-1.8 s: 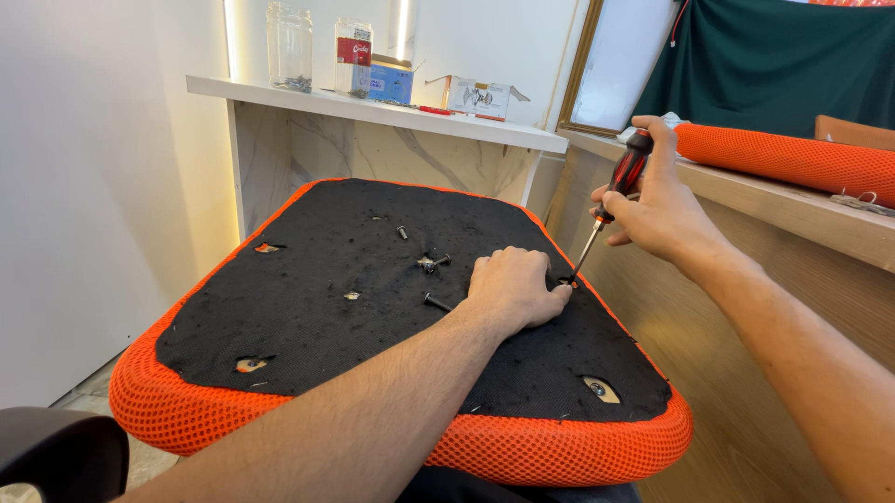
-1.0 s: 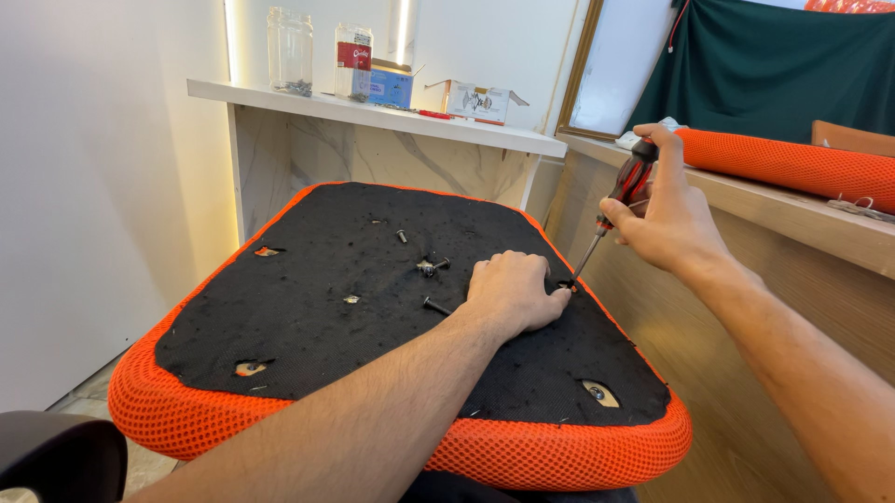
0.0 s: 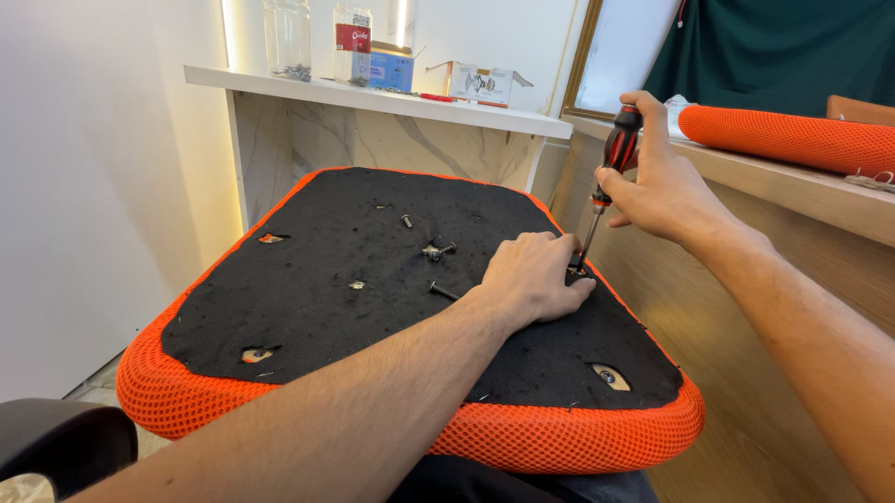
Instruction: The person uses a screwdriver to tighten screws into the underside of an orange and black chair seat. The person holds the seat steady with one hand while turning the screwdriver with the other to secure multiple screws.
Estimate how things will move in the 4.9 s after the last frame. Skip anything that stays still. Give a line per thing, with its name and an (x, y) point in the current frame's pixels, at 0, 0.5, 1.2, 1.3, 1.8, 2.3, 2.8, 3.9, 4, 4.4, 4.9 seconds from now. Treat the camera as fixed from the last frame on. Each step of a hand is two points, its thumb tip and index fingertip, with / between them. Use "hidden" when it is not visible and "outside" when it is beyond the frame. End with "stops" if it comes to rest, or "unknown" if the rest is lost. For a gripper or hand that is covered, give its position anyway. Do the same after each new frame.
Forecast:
red and black screwdriver: (608, 180) (619, 179) (589, 199) (593, 201) (597, 207) (598, 204) (591, 203) (610, 186) (619, 189) (633, 188) (628, 188)
left hand: (591, 287)/(575, 252) (611, 283)/(630, 226) (582, 265)/(600, 245) (585, 270)/(604, 248) (593, 269)/(611, 253) (591, 272)/(608, 257) (593, 272)/(605, 257) (609, 292)/(583, 285) (610, 293)/(589, 284) (606, 293)/(591, 278) (603, 292)/(589, 276)
right hand: (596, 178)/(628, 106) (608, 173)/(649, 101) outside outside outside outside/(894, 87) (581, 137)/(567, 83) (602, 174)/(621, 110) (605, 172)/(635, 108) (623, 173)/(662, 110) (618, 180)/(653, 112)

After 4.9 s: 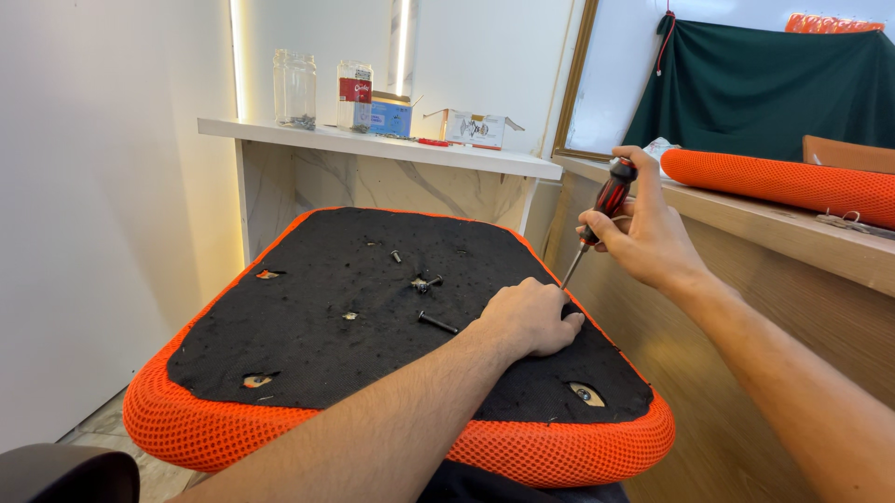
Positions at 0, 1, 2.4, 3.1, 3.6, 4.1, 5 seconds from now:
left hand: (580, 322)/(568, 306) (583, 325)/(568, 311) (572, 323)/(527, 308) stops
right hand: (588, 217)/(617, 155) (586, 219)/(614, 157) (580, 220)/(608, 154) (596, 228)/(635, 163) (594, 219)/(631, 157) (577, 225)/(623, 159) (595, 219)/(644, 161)

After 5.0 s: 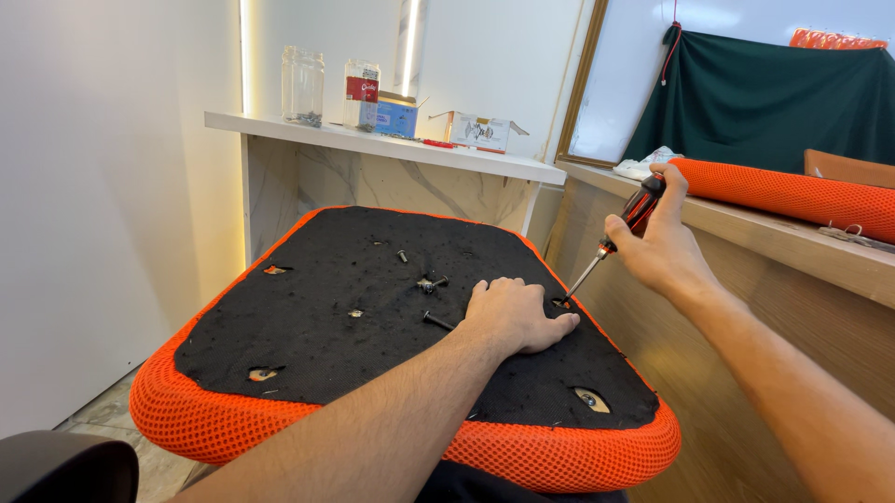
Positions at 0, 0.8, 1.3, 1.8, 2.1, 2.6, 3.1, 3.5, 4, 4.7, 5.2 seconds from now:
red and black screwdriver: (618, 233) (597, 221) (612, 228) (615, 226) (608, 229) (613, 231) (621, 235) (616, 233) (598, 231) (621, 234) (624, 241)
left hand: (574, 323)/(535, 311) (587, 326)/(565, 302) (590, 327)/(567, 303) (590, 327)/(565, 301) (588, 329)/(565, 305) stops
right hand: (605, 222)/(656, 165) (585, 209)/(614, 156) (601, 224)/(631, 157) (603, 216)/(633, 151) (595, 223)/(628, 159) (595, 223)/(636, 157) (609, 230)/(662, 170) (603, 226)/(653, 168) (587, 217)/(620, 154) (605, 229)/(643, 168) (615, 228)/(671, 174)

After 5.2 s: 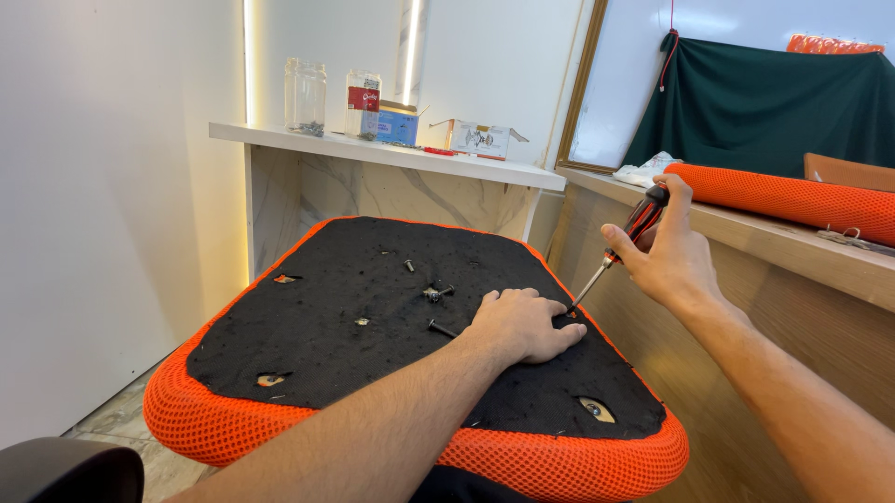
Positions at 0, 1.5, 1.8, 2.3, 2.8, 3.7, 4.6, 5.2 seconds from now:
red and black screwdriver: (622, 245) (606, 230) (602, 230) (609, 231) (612, 235) (599, 228) (608, 230) (618, 236)
right hand: (613, 232)/(667, 177) (596, 224)/(625, 160) (589, 221)/(623, 158) (597, 226)/(640, 160) (606, 234)/(652, 169) (588, 223)/(620, 156) (598, 224)/(639, 158) (603, 233)/(658, 163)

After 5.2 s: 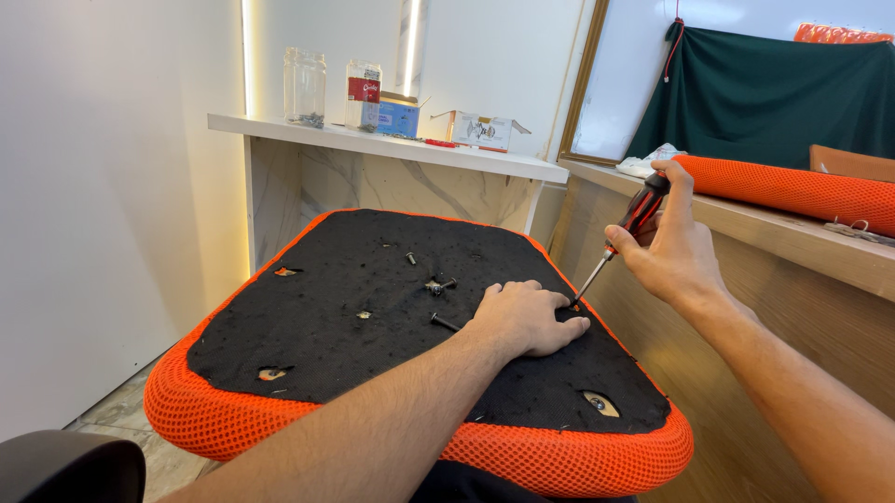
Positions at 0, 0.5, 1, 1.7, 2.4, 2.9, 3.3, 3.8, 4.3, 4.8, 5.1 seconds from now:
red and black screwdriver: (622, 235) (620, 233) (614, 228) (619, 229) (616, 228) (621, 232) (626, 233) (622, 234) (597, 230) (600, 234) (605, 234)
right hand: (608, 232)/(663, 161) (609, 232)/(663, 165) (606, 218)/(643, 157) (608, 220)/(648, 158) (603, 222)/(646, 156) (609, 226)/(654, 163) (613, 229)/(664, 167) (607, 225)/(658, 160) (586, 229)/(616, 156) (586, 224)/(623, 155) (592, 227)/(632, 156)

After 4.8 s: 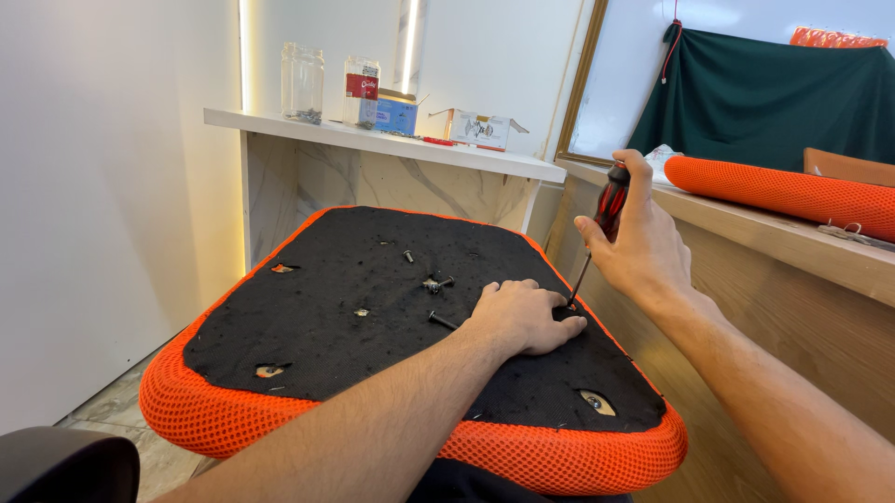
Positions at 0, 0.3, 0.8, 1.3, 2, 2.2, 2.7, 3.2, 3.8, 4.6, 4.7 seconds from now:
red and black screwdriver: (598, 232) (604, 232) (611, 229) (615, 231) (612, 231) (610, 228) (616, 230) (684, 217) (755, 290) (649, 275) (655, 274)
left hand: (583, 324)/(561, 301) (583, 325)/(561, 301) (583, 324)/(562, 300) (584, 322)/(563, 298) (584, 325)/(550, 299) (584, 326)/(541, 311) (584, 324)/(556, 298) (583, 323)/(564, 301) (618, 410)/(610, 396) (589, 397)/(595, 385) (591, 397)/(597, 387)
right hand: (585, 222)/(622, 153) (591, 225)/(631, 154) (604, 231)/(644, 165) (602, 228)/(652, 160) (602, 228)/(650, 162) (601, 225)/(640, 159) (602, 227)/(652, 166) (677, 204)/(761, 147) (788, 256)/(806, 242) (726, 177)/(644, 214) (733, 177)/(650, 214)

